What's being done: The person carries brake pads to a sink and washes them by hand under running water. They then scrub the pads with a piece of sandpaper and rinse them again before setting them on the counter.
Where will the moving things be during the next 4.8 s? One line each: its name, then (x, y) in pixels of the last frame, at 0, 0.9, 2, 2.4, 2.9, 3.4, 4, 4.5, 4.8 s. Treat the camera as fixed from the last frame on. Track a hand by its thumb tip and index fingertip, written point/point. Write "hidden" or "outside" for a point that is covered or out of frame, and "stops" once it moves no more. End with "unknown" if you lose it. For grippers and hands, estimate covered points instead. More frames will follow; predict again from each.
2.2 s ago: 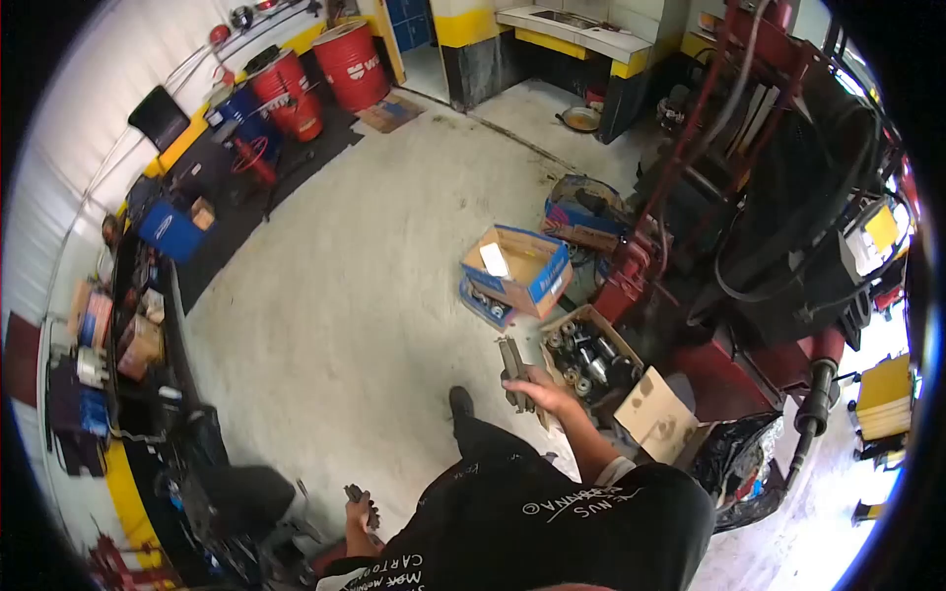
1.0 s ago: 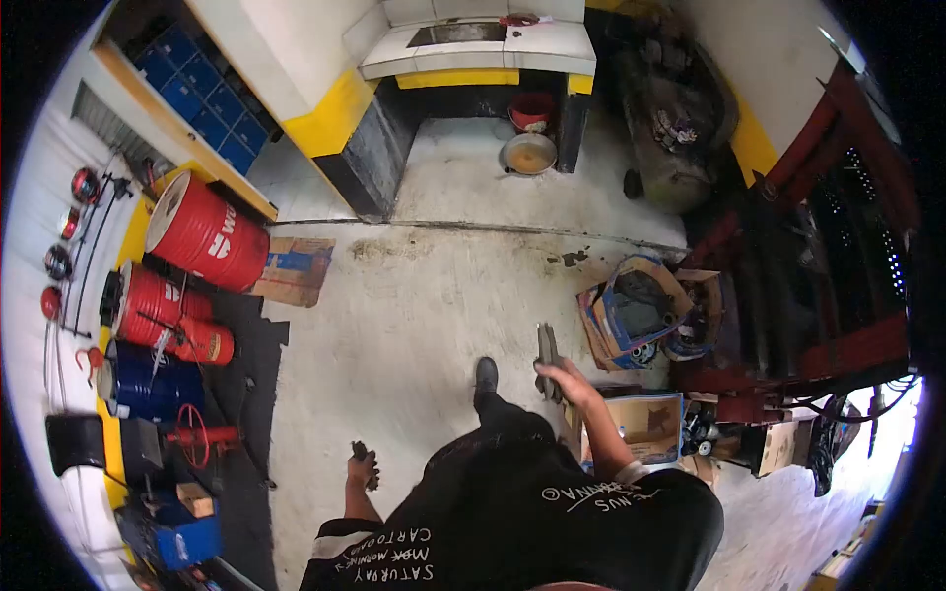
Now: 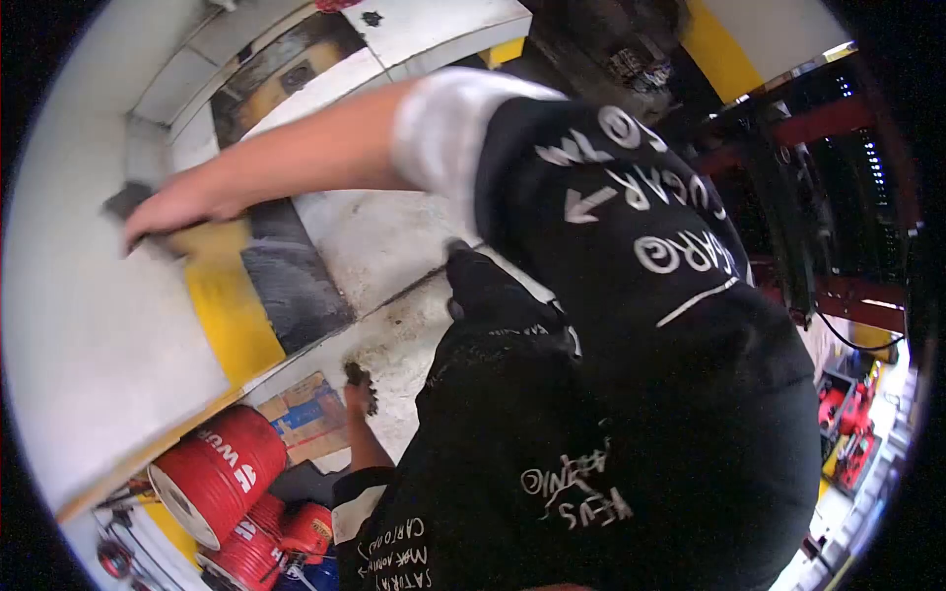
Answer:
dark brake pad: (361, 387) (294, 302) (192, 178) stops
grey grooved brake pad: (143, 219) (233, 121) (388, 25) (390, 26) stops
grey grooved brake pad: (146, 213) (236, 114) (399, 24) (400, 26) (405, 24) stops
black and yellow sandpaper: hidden hidden hidden hidden hidden outside (256, 36) (262, 29) (265, 25)
left hand: (366, 373)/(369, 380) (292, 292)/(302, 299) (189, 171)/(195, 184) (195, 172)/(195, 184) (196, 176)/(192, 189) (166, 77)/(154, 81) (183, 1)/outside (246, 31)/(260, 36) (250, 25)/(261, 31)
right hand: (120, 258)/(144, 258) (222, 116)/(251, 114) (373, 26)/(403, 14) (376, 24)/(407, 15) (374, 20)/(411, 15) outside (268, 14)/(247, 28) (250, 25)/(249, 40) (250, 21)/(241, 37)

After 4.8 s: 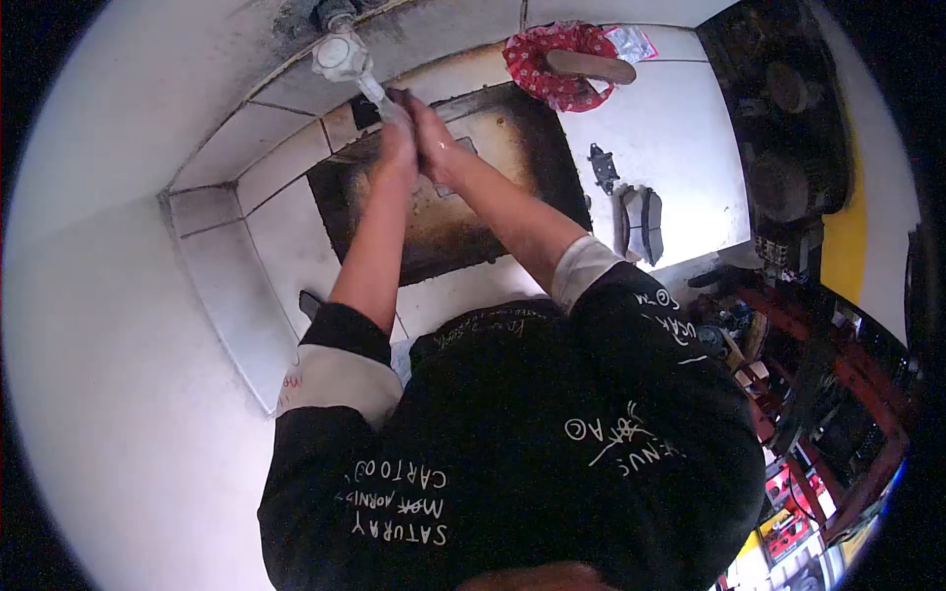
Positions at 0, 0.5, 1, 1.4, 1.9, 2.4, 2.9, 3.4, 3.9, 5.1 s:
grey grooved brake pad: (634, 223) (634, 223) (634, 223) (634, 223) (634, 223) (634, 223) (634, 223) (632, 221) (548, 177) (441, 168)
black and yellow sandpaper: (441, 126) (464, 132) (450, 125) (440, 120) (427, 114) (353, 170) (493, 183) (681, 236) (690, 236) (464, 166)
left hand: (399, 95)/(412, 96) (375, 105)/(415, 79) (388, 115)/(403, 110) (384, 104)/(387, 97) (409, 104)/(434, 106) (361, 169)/(358, 170) (509, 164)/(511, 168) (636, 217)/(620, 216) (540, 161)/(551, 164) (420, 151)/(455, 143)
right hand: (402, 95)/(377, 110) (476, 106)/(446, 105) (409, 108)/(390, 116) (413, 122)/(400, 123) (471, 99)/(441, 99) (418, 125)/(403, 136) (570, 153)/(567, 143) (677, 252)/(686, 239) (689, 247)/(685, 238) (456, 177)/(484, 136)

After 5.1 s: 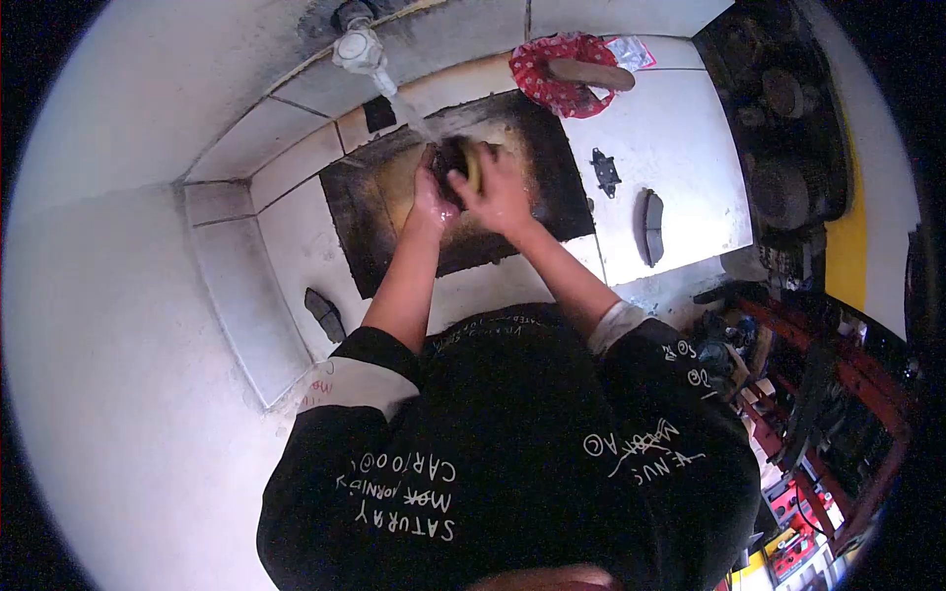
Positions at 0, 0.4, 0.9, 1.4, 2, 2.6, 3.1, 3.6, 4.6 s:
grey grooved brake pad: (448, 167) (446, 168) (444, 169) (440, 165) hidden hidden hidden hidden (452, 136)
black and yellow sandpaper: (470, 163) (422, 159) (439, 140) (457, 163) (440, 161) hidden hidden hidden (517, 160)
left hand: (428, 150)/(462, 144) (407, 153)/(434, 143) (420, 135)/(445, 133) (415, 129)/(435, 124) (417, 136)/(449, 125) (413, 115)/(439, 116) (394, 108)/(422, 107) (398, 122)/(427, 121) (419, 116)/(447, 102)
right hand: (462, 172)/(489, 135) (419, 179)/(430, 146) (433, 150)/(441, 132) (454, 179)/(463, 144) (428, 169)/(446, 129) (428, 138)/(434, 127) (416, 141)/(418, 134) (415, 128)/(413, 137) (517, 175)/(521, 156)

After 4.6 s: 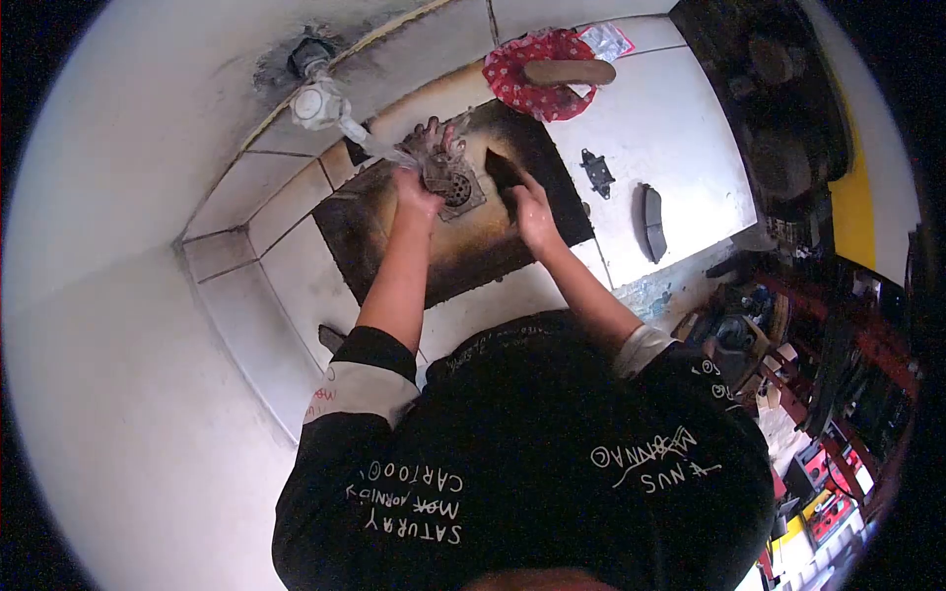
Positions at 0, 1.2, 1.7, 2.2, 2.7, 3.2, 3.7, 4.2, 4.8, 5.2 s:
grey grooved brake pad: (435, 161) (428, 159) (441, 164) (431, 168) (423, 170) (424, 167) (429, 166) (421, 161) (430, 160) (414, 160)
black and yellow sandpaper: (504, 177) (443, 163) (476, 187) (442, 180) (432, 199) (434, 176) (440, 173) (441, 173) (497, 165) (428, 178)
left hand: (398, 146)/(423, 127) (406, 144)/(436, 129) (403, 138)/(433, 121) (410, 145)/(440, 129) (399, 147)/(426, 132) (407, 152)/(440, 137) (403, 153)/(431, 140) (392, 146)/(414, 129) (395, 140)/(422, 120) (390, 139)/(411, 128)
right hand: (505, 195)/(508, 172) (427, 184)/(457, 135) (472, 210)/(473, 171) (428, 202)/(444, 154) (409, 210)/(429, 158) (409, 186)/(428, 148) (419, 179)/(435, 145) (422, 188)/(439, 142) (490, 178)/(497, 152) (420, 203)/(438, 153)

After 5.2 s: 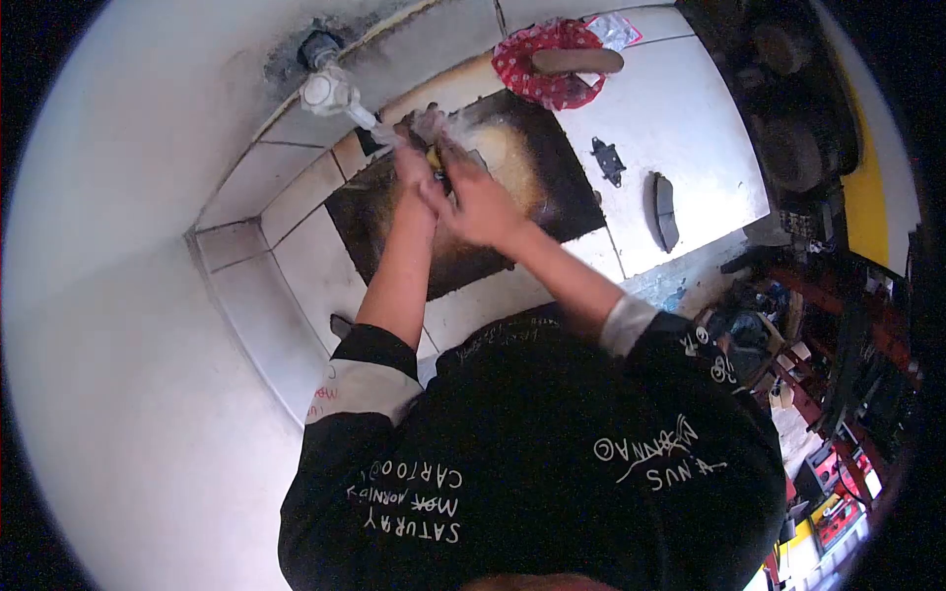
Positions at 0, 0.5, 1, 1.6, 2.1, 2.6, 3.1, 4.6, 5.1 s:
grey grooved brake pad: (424, 148) (423, 143) (428, 144) (442, 155) (440, 159) (429, 149) (445, 167) (426, 140) (415, 137)
black and yellow sandpaper: (438, 163) (440, 166) (444, 163) (498, 163) (455, 167) (454, 153) (448, 144) (463, 179) (456, 181)
left hand: (400, 128)/(421, 116) (389, 132)/(414, 113) (398, 130)/(421, 112) (408, 133)/(434, 110) (403, 138)/(437, 115) (387, 119)/(421, 95) (405, 135)/(437, 119) (387, 126)/(415, 109) (373, 124)/(394, 101)
right hand: (429, 187)/(447, 139) (429, 192)/(449, 139) (431, 177)/(454, 130) (504, 159)/(505, 141) (453, 159)/(475, 132) (438, 126)/(458, 128) (432, 115)/(461, 111) (455, 157)/(473, 157) (446, 149)/(459, 149)

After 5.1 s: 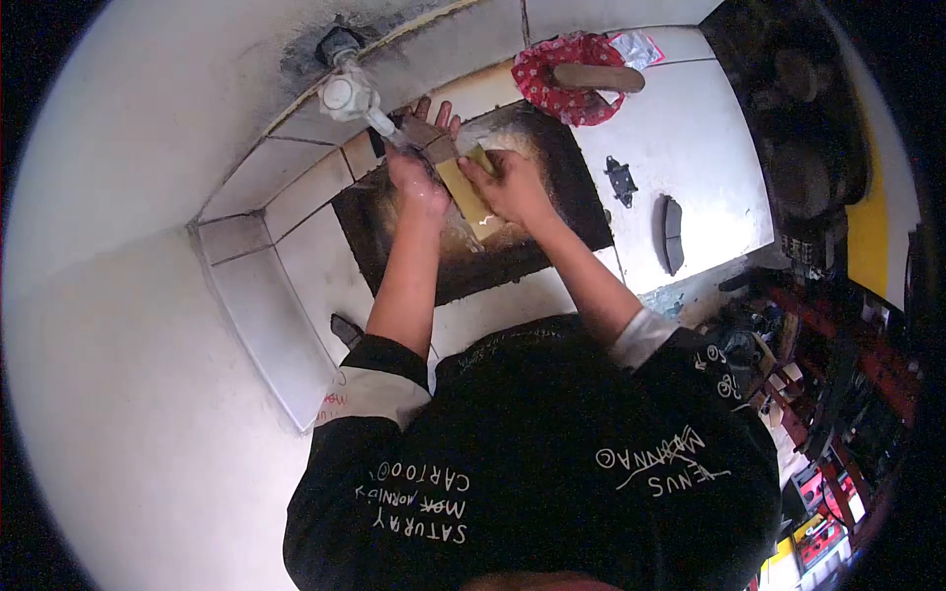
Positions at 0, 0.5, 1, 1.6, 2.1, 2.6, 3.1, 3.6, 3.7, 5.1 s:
grey grooved brake pad: (432, 145) (431, 145) (438, 143) (447, 147) (429, 143) (436, 135) (467, 195) hidden hidden (607, 238)
black and yellow sandpaper: (471, 195) (463, 177) (498, 204) (463, 177) (452, 186) (529, 181) (442, 149) (407, 193) (408, 187) (730, 205)
left hand: (390, 129)/(412, 106) (403, 126)/(423, 111) (401, 122)/(422, 107) (416, 132)/(445, 117) (385, 129)/(419, 110) (394, 109)/(425, 92) (420, 140)/(450, 123) (383, 136)/(410, 121) (392, 138)/(415, 125) (613, 211)/(598, 205)
right hand: (464, 162)/(476, 161) (460, 153)/(478, 156) (490, 179)/(499, 186) (457, 157)/(481, 155) (440, 156)/(457, 157) (535, 148)/(534, 154) (454, 134)/(475, 107) (398, 221)/(418, 163) (398, 218)/(419, 162) (728, 222)/(738, 199)

